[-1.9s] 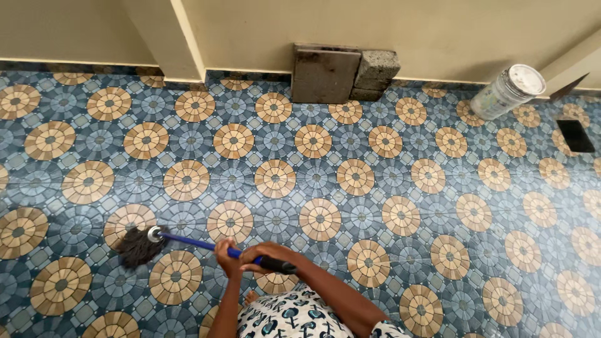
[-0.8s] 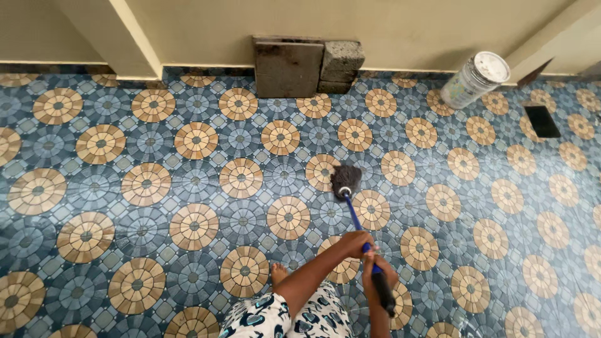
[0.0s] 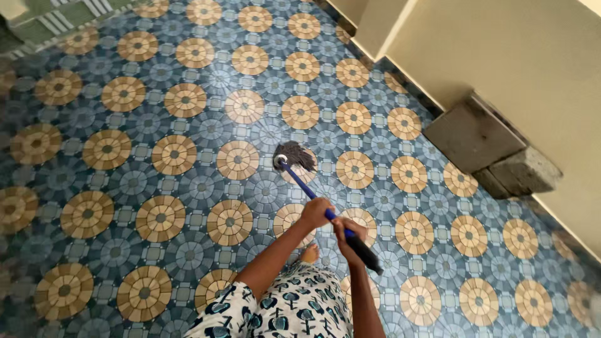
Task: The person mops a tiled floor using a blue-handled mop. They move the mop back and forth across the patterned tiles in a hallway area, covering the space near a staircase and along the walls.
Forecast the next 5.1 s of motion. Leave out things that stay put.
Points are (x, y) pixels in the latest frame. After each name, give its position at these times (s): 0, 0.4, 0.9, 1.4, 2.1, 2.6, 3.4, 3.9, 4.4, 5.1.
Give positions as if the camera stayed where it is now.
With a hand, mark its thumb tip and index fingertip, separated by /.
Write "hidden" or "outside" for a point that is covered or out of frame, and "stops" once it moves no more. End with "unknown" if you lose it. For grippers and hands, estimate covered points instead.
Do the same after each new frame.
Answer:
blue-handled mop: (309, 192) (207, 208) (175, 248) (271, 174) (316, 177) (192, 225) outside (107, 310) (201, 220) (81, 290)
left hand: (335, 212)/(327, 214) (246, 209)/(241, 212) (207, 226)/(212, 234) (305, 179)/(304, 180) (346, 199)/(338, 200) (235, 213)/(230, 219) outside (168, 263)/(167, 265) (250, 228)/(245, 229) (143, 266)/(136, 270)
right hand: (336, 220)/(334, 226) (245, 227)/(252, 232) (224, 250)/(230, 245) (313, 196)/(315, 196) (350, 201)/(347, 208) (234, 237)/(244, 237) outside (164, 285)/(175, 284) (242, 247)/(246, 253) (135, 295)/(149, 292)

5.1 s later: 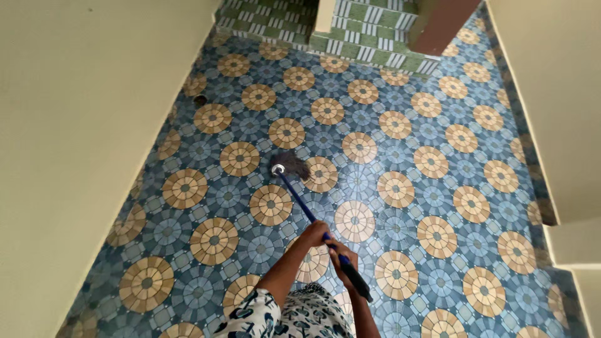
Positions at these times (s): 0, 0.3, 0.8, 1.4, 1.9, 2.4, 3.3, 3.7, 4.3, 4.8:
blue-handled mop: (306, 210) (233, 228) (212, 293) (273, 204) (373, 206) (418, 249) (286, 172) (191, 210) (195, 218) (277, 163)
left hand: (338, 237)/(331, 234) (276, 242)/(271, 238) (252, 280)/(245, 278) (304, 205)/(300, 204) (394, 243)/(386, 242) (426, 290)/(425, 287) (311, 197)/(306, 194) (230, 206)/(222, 205) (229, 200)/(225, 204) (303, 180)/(298, 181)
right hand: (331, 250)/(335, 257) (270, 255)/(281, 257) (260, 296)/(261, 296) (310, 227)/(311, 228) (384, 255)/(384, 256) (429, 281)/(425, 278) (302, 204)/(309, 212) (233, 228)/(238, 228) (236, 206)/(239, 207) (303, 193)/(303, 191)

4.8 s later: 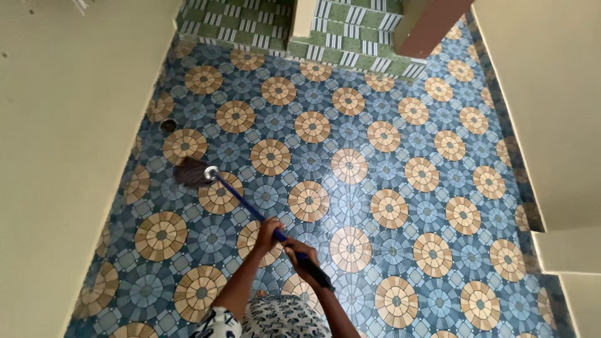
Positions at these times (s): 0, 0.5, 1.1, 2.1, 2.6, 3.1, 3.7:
blue-handled mop: (254, 213) (367, 242) (412, 277) (191, 306) (242, 261) (375, 261) (466, 329)
left hand: (286, 228)/(281, 229) (373, 282)/(373, 280) (435, 313)/(426, 309) (233, 292)/(222, 292) (276, 252)/(273, 261) (397, 287)/(384, 288) outside
right hand: (285, 250)/(285, 246) (361, 293)/(361, 295) (442, 327)/(435, 328) (233, 320)/(237, 317) (283, 287)/(286, 284) (392, 312)/(391, 311) outside

